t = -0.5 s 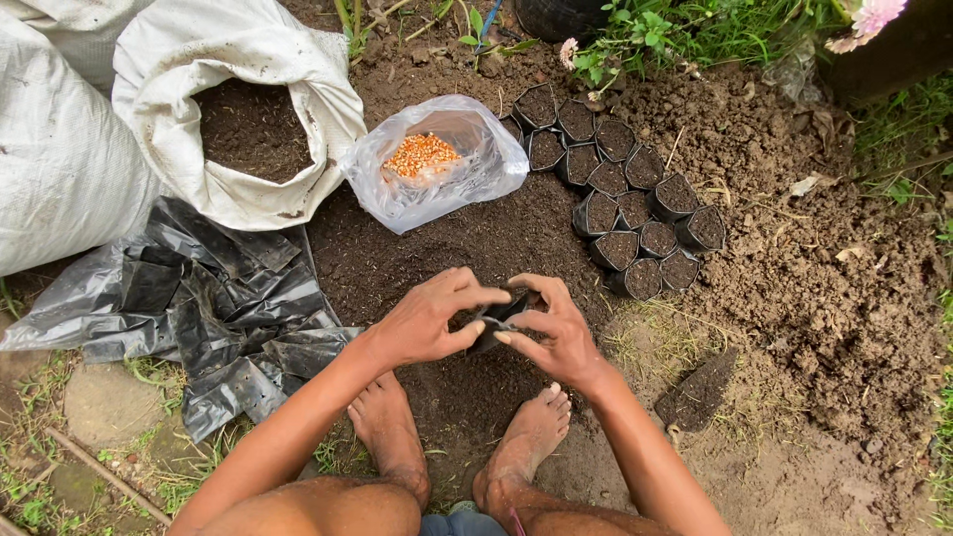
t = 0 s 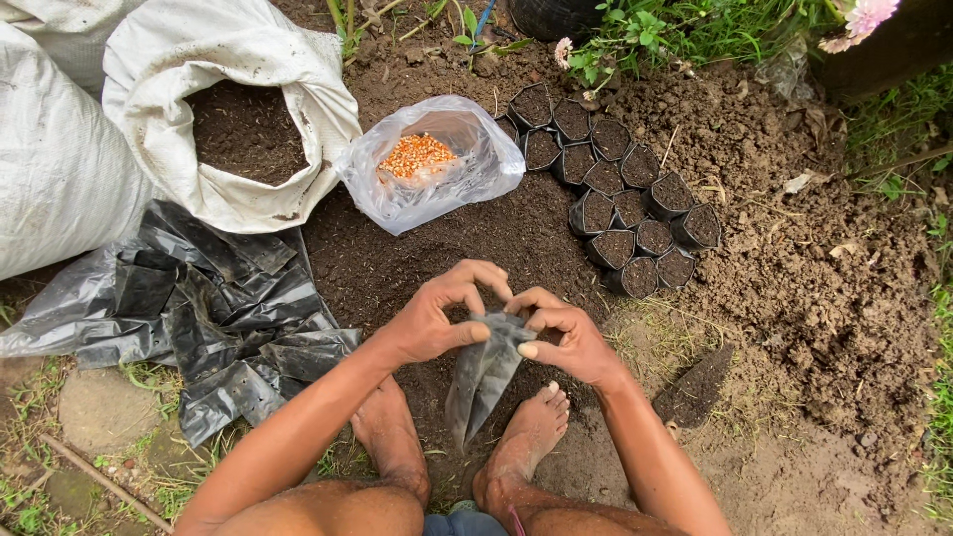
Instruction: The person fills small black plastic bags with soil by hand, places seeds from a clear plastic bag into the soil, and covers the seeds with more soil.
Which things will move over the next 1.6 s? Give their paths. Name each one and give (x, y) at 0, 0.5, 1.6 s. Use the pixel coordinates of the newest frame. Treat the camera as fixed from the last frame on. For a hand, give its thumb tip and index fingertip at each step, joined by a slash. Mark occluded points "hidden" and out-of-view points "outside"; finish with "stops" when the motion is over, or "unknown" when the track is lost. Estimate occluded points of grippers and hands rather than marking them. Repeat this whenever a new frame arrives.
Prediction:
small black plastic planting bag: (485, 371) (505, 383) (494, 339)
left hand: (494, 331)/(475, 329) (501, 335)/(499, 330) (479, 312)/(475, 304)
right hand: (518, 351)/(526, 349) (537, 344)/(533, 344) (511, 329)/(514, 308)

